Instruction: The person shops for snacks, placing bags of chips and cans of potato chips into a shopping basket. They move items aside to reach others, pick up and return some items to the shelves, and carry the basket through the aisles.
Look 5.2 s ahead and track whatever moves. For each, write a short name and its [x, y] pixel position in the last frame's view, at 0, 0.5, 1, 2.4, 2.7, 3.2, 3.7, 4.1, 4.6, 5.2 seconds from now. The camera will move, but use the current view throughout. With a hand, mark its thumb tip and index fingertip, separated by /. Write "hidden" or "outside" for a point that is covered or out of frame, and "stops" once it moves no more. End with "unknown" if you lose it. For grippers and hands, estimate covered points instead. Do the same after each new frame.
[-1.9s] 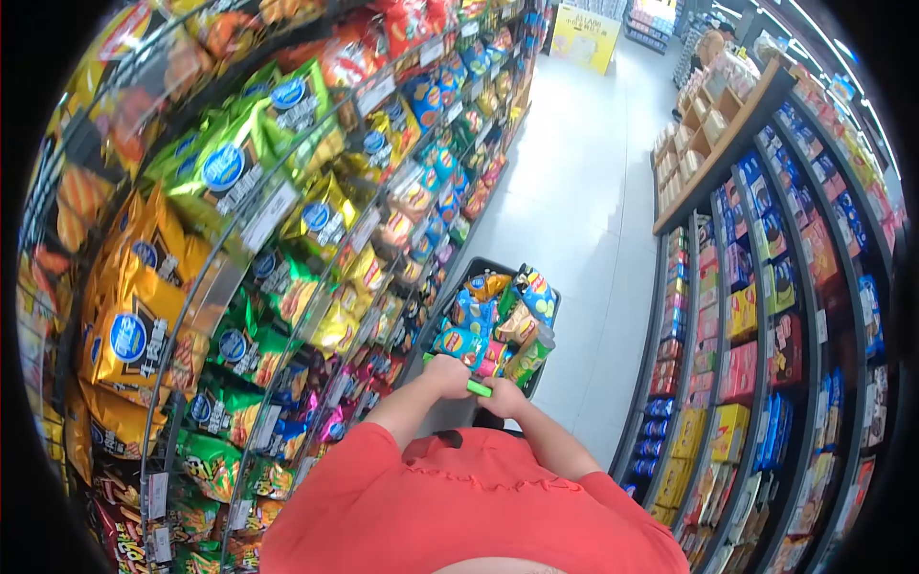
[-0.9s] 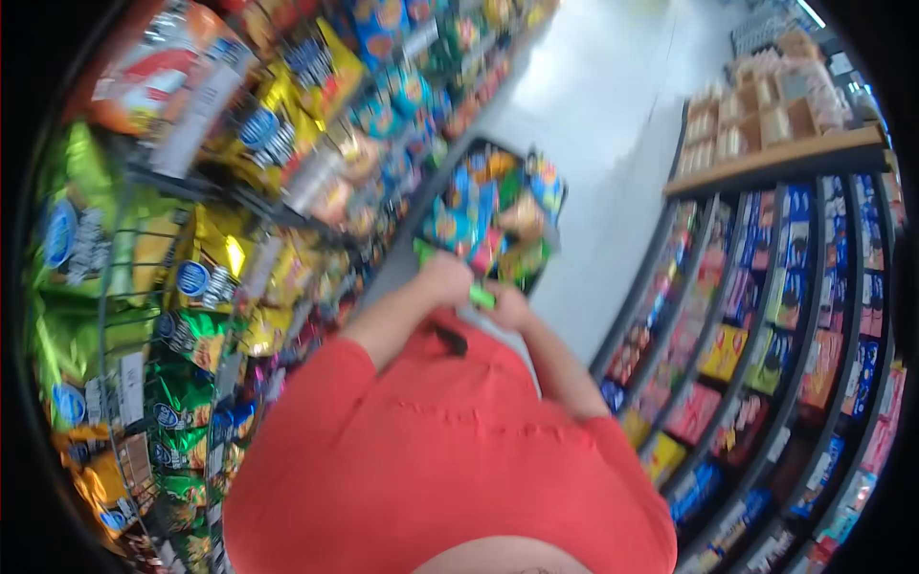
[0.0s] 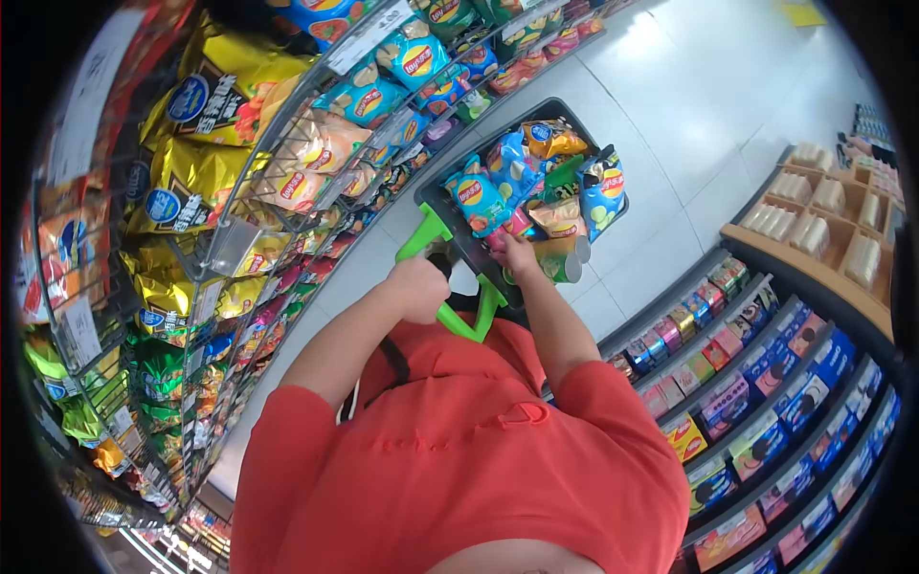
teal Lay's chip bag: [475, 197] [476, 198] [496, 199] outside outside outside outside outside outside [421, 196]
left hand: [434, 314]/[425, 300] [515, 284]/[501, 283] [501, 258]/[486, 253] [336, 20]/[308, 13] [338, 35]/[305, 22] [307, 0]/outside outside outside [350, 5]/outside [441, 237]/[405, 177]
right hand: [500, 231]/[498, 237] [490, 209]/[491, 214] [508, 214]/[513, 212] [517, 261]/[514, 260] [521, 265]/[519, 266] [534, 267]/[532, 265] [543, 282]/[541, 282] [545, 287]/[545, 286] [552, 294]/[555, 294] [558, 284]/[560, 283]

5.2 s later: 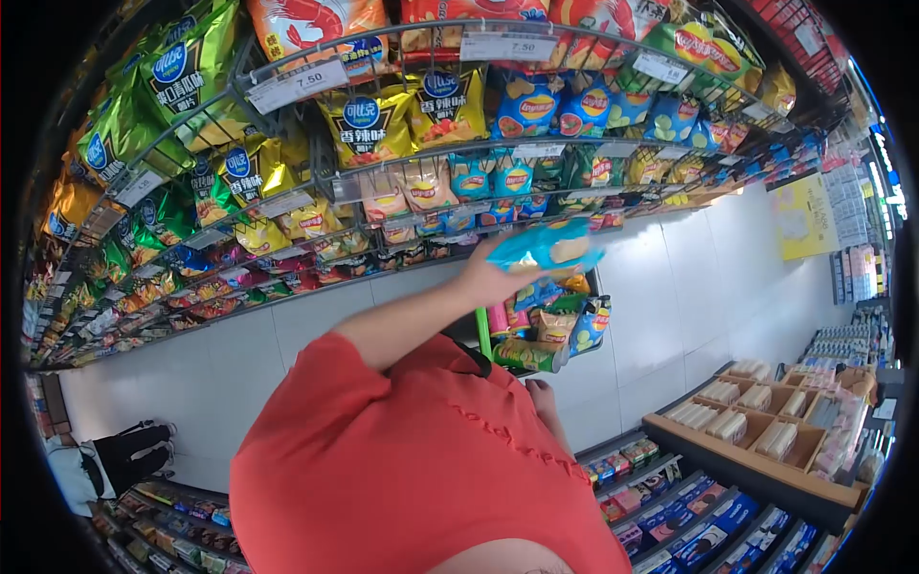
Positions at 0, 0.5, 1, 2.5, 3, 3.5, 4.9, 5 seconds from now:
black shopping basket with green handle: [537, 313] [537, 313] [537, 313] [537, 313] [537, 313] [533, 310] [548, 298] [548, 296]
teal Lay's chip bag: [546, 248] [500, 268] [496, 184] [477, 169] [476, 179] stops
blue Lay's chip bag with black top: [534, 293] [534, 293] [534, 293] [534, 293] [534, 293] [534, 293] [546, 278] [545, 279]
left hand: [540, 274]/[537, 236] [494, 289]/[488, 255] [481, 200]/[472, 181] [480, 204]/[492, 179] [459, 203]/[460, 194] [504, 338]/[487, 321] [519, 306]/[498, 308] [522, 304]/[501, 306]
right hand: [528, 378]/[526, 380] [532, 339]/[527, 340] [483, 498]/[480, 501] [483, 484]/[482, 484] [474, 485]/[473, 486] [475, 471]/[475, 473] [543, 293]/[546, 292] [545, 297]/[549, 296]

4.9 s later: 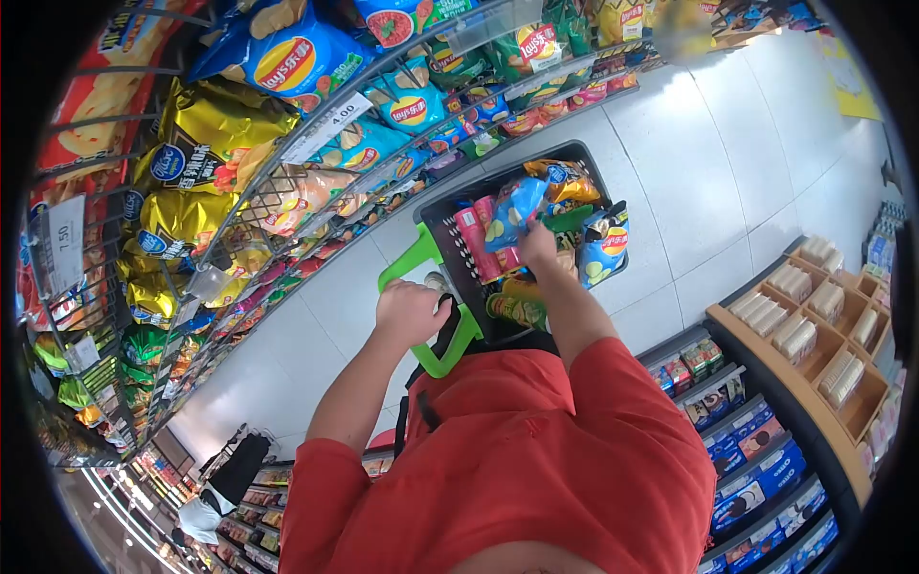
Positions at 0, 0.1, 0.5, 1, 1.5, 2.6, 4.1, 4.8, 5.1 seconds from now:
black shopping basket with green handle: [520, 244] [518, 243] [538, 242] [540, 265] [540, 265] [587, 237] [676, 191] [685, 195] [700, 195]
blue Lay's chip bag with black top: [515, 212] [508, 221] [532, 237] [560, 248] [451, 193] [522, 164] outside outside outside
left hand: [449, 304]/[425, 311] [450, 303]/[427, 308] [476, 285]/[447, 288] [539, 296]/[527, 232] [431, 246]/[434, 191] [471, 238]/[464, 159] outside outside [671, 243]/[680, 216]
right hand: [517, 232]/[526, 226] [517, 242]/[525, 235] [553, 277]/[550, 270] [557, 305]/[560, 289] [475, 315]/[488, 289] [493, 296]/[509, 291] [614, 265]/[617, 258] [630, 263]/[632, 255] [635, 261]/[635, 253]

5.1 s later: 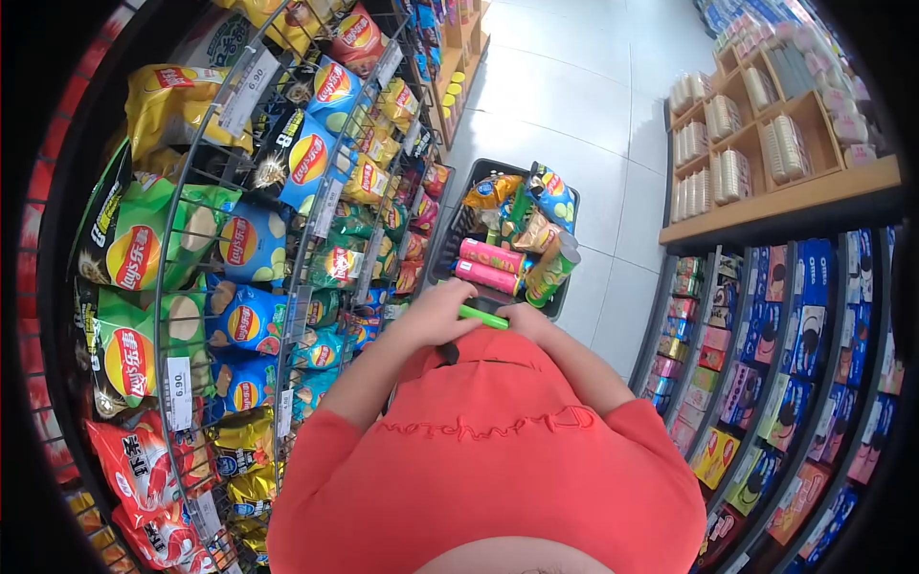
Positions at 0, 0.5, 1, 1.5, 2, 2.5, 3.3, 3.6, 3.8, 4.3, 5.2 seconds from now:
black shopping basket with green handle: [503, 244] [502, 235] [498, 216] [505, 204] [509, 224] [502, 275] [466, 380] [466, 407] [467, 440] [468, 486] [435, 537]
left hand: [478, 321]/[471, 299] [487, 324]/[477, 315] [482, 317]/[476, 312] [480, 301]/[477, 298] [483, 326]/[477, 319] [486, 361]/[478, 354] [464, 464]/[459, 452] [463, 476]/[462, 468] [466, 497]/[465, 486] [469, 526]/[458, 513] [436, 563]/[437, 554]
right hand: [496, 332]/[497, 324] [500, 328]/[506, 318] [497, 327]/[504, 321] [499, 310]/[505, 306] [499, 333]/[506, 325] [502, 368]/[510, 355] [478, 467]/[483, 453] [482, 486]/[484, 472] [483, 500]/[487, 487] [483, 530]/[487, 524] [452, 566]/[458, 560]

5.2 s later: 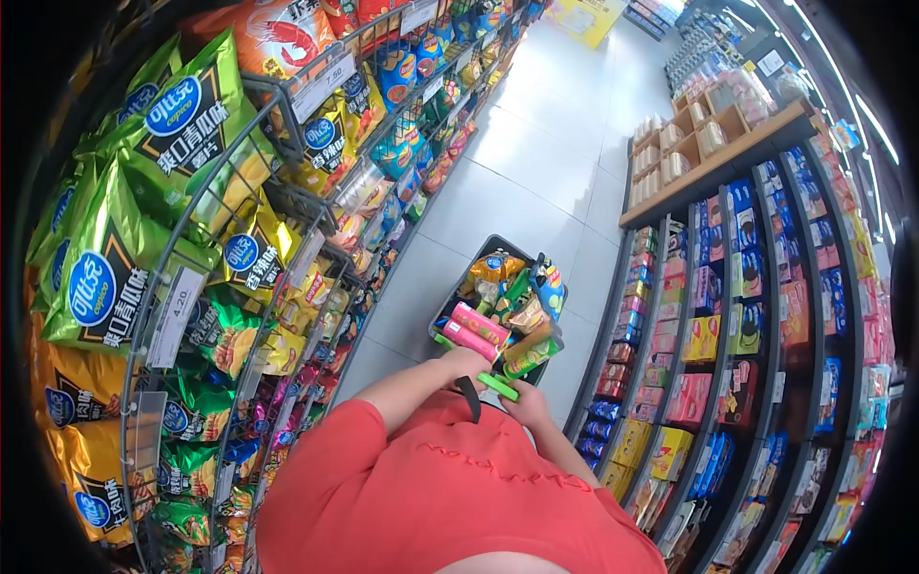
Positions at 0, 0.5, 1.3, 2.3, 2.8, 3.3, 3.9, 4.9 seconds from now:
black shopping basket with green handle: [497, 313] [488, 355] [480, 435] [439, 499] [421, 501] [435, 483] [479, 452] [462, 358]
left hand: [482, 386]/[480, 378] [456, 423]/[452, 408] [462, 502]/[454, 492] [408, 543]/[405, 533] [415, 564]/[409, 551] [435, 549]/[425, 537] [464, 511]/[452, 501] [479, 453]/[466, 445]
right hand: [501, 397]/[507, 388] [474, 441]/[475, 430] [505, 496]/[506, 485] [439, 557]/[447, 553] [434, 567]/[443, 562] [453, 545]/[459, 538] [474, 518]/[476, 506] [488, 454]/[490, 444]

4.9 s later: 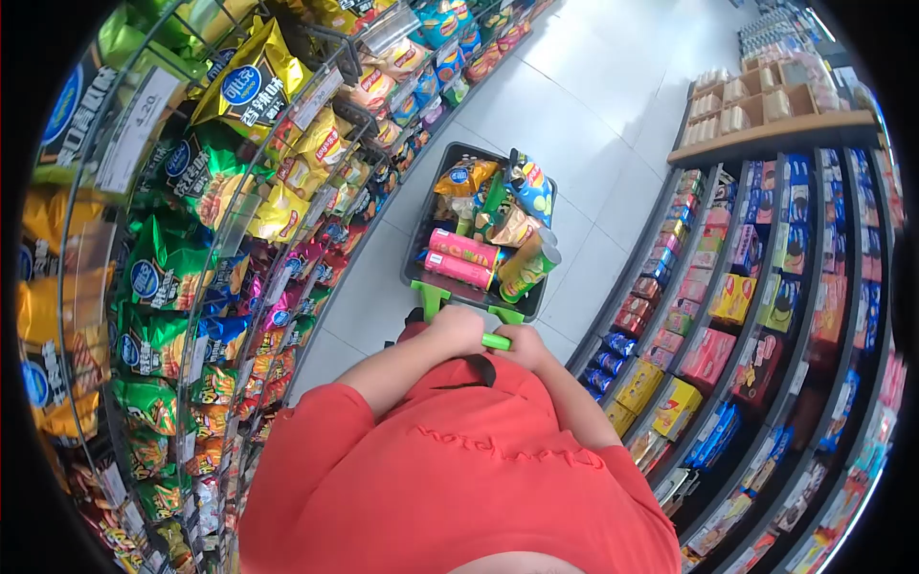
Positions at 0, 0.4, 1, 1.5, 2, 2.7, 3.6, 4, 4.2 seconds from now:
black shopping basket with green handle: [481, 234] [481, 211] [542, 183] [543, 193] [545, 196] [492, 223] [432, 341] [399, 408] [389, 427]
left hand: [481, 348]/[468, 337] [488, 334]/[479, 327] [517, 269]/[496, 259] [531, 295]/[512, 283] [536, 300]/[515, 288] [512, 296]/[508, 291] [433, 398]/[435, 392] [415, 464]/[416, 457] [403, 474]/[403, 468]
right hand: [492, 352]/[496, 341] [503, 339]/[505, 328] [524, 285]/[519, 274] [546, 297]/[537, 287] [547, 300]/[542, 288] [521, 294]/[526, 278] [448, 396]/[454, 386] [428, 456]/[433, 446] [417, 471]/[421, 461]

